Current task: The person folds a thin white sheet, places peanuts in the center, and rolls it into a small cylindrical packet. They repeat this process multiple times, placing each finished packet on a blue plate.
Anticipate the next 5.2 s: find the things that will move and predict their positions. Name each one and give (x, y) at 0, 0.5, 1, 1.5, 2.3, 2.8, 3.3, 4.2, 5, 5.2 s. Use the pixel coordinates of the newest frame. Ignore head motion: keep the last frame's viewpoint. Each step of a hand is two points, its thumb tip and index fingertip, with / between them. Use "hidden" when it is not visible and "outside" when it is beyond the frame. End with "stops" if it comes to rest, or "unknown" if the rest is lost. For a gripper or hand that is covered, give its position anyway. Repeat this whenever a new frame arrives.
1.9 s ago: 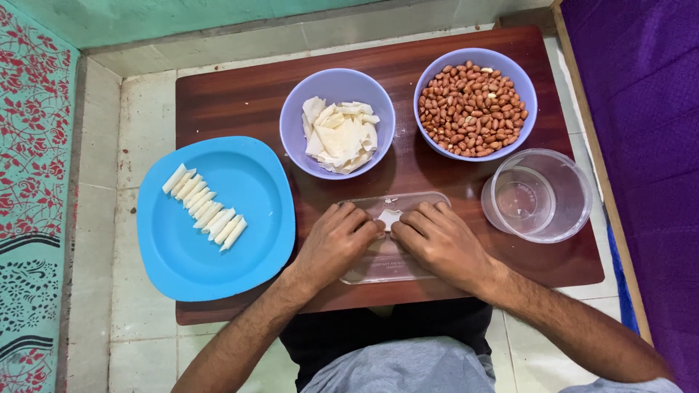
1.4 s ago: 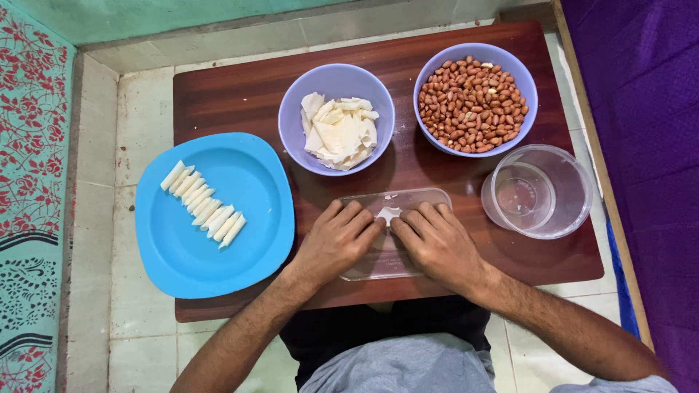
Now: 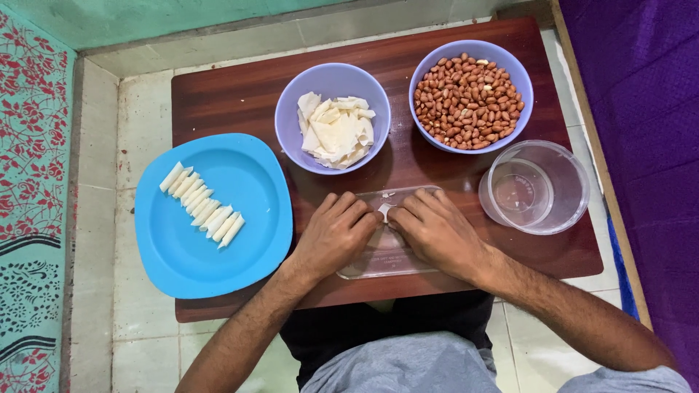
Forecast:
right hand: (393, 222)/(397, 220) (392, 225)/(401, 223) (395, 221)/(399, 225) (393, 220)/(393, 219) (396, 216)/(399, 216) (394, 215)/(393, 212) (392, 212)/(395, 210) (379, 216)/(374, 213) (377, 221)/(372, 212) (378, 224)/(375, 219)

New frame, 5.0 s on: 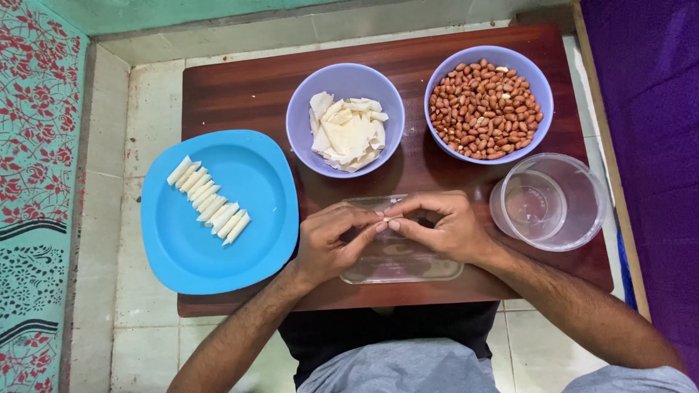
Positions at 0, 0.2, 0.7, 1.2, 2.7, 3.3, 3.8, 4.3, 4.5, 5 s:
left hand: (383, 222)/(384, 220) (386, 224)/(386, 222) (386, 228)/(384, 228) (387, 229)/(387, 225) (385, 229)/(381, 220) (389, 231)/(386, 221) (392, 237)/(382, 223) (388, 234)/(383, 227) (386, 226)/(382, 224) (380, 222)/(377, 219)
right hand: (390, 222)/(385, 212) (391, 225)/(388, 220) (390, 229)/(388, 223) (393, 227)/(391, 225) (401, 221)/(399, 219) (394, 229)/(391, 215) (396, 232)/(391, 225) (391, 233)/(390, 224) (392, 226)/(388, 220) (391, 225)/(386, 206)

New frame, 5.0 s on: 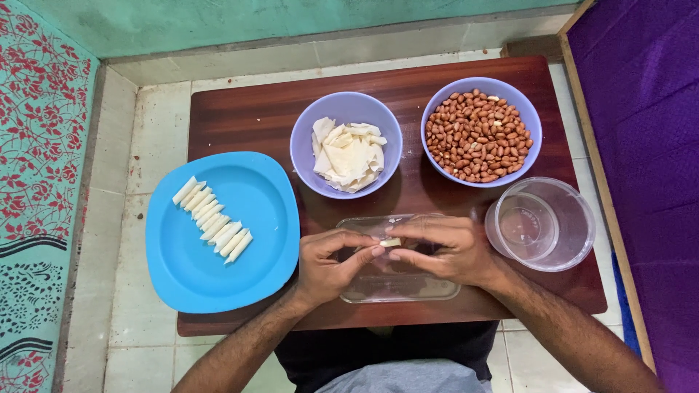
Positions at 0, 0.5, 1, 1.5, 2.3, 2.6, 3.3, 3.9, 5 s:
thin white sheet rolled into a packet: (390, 242) (388, 246) (386, 247) (387, 246) (390, 246) (386, 247) (383, 242) (393, 235) (268, 294)
left hand: (382, 247)/(379, 243) (380, 250)/(377, 244) (381, 251)/(376, 245) (381, 251)/(377, 246) (385, 250)/(382, 248) (386, 250)/(383, 246) (373, 241)/(373, 237) (384, 243)/(385, 241) (264, 300)/(246, 291)
right hand: (393, 250)/(388, 231) (391, 251)/(387, 247) (393, 251)/(391, 249) (396, 249)/(396, 249) (387, 250)/(384, 242) (395, 251)/(391, 253) (397, 243)/(395, 245) (394, 236)/(389, 217) (275, 291)/(264, 286)

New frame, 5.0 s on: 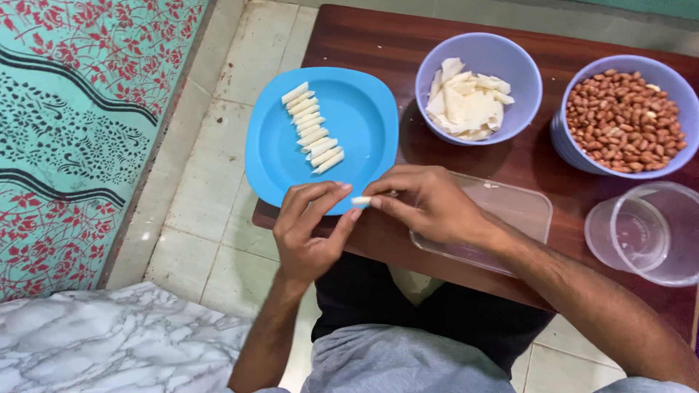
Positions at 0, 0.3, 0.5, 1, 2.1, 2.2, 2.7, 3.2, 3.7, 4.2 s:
thin white sheet rolled into a packet: (363, 201) (344, 200) (341, 194) (343, 192) (340, 189) (340, 189) (340, 186) (347, 187) (354, 188) (362, 190)
left hand: (357, 204)/(349, 189) (340, 203)/(341, 201) (335, 197)/(337, 196) (338, 197)/(338, 197) (334, 195)/(330, 197) (334, 195)/(330, 197) (338, 194)/(332, 194) (401, 178)/(393, 176) (497, 136)/(502, 113) (477, 136)/(488, 107)
right hand: (370, 200)/(361, 193) (350, 200)/(345, 193) (353, 192)/(344, 190) (355, 191)/(354, 188) (354, 189)/(352, 185) (354, 189)/(351, 185) (355, 191)/(353, 187) (424, 148)/(433, 147) (542, 108)/(530, 98) (521, 126)/(523, 118)

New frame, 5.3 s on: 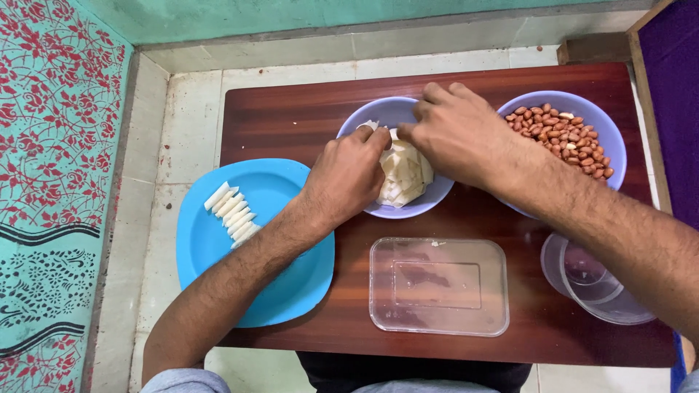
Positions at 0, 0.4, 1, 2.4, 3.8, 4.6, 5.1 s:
thin white sheet: hidden (394, 135) (439, 167) (456, 262) (457, 257) (441, 244) (440, 237)
left hand: (372, 163)/(382, 144) (370, 162)/(383, 142) (435, 167)/(425, 161) (454, 267)/(457, 280) (449, 268)/(439, 231) (429, 226)/(429, 217) (430, 232)/(427, 213)
right hand: (422, 139)/(416, 136) (415, 159)/(415, 154) (440, 165)/(434, 161) (463, 259)/(451, 255) (457, 254)/(452, 264) (439, 229)/(440, 221) (452, 222)/(442, 215)

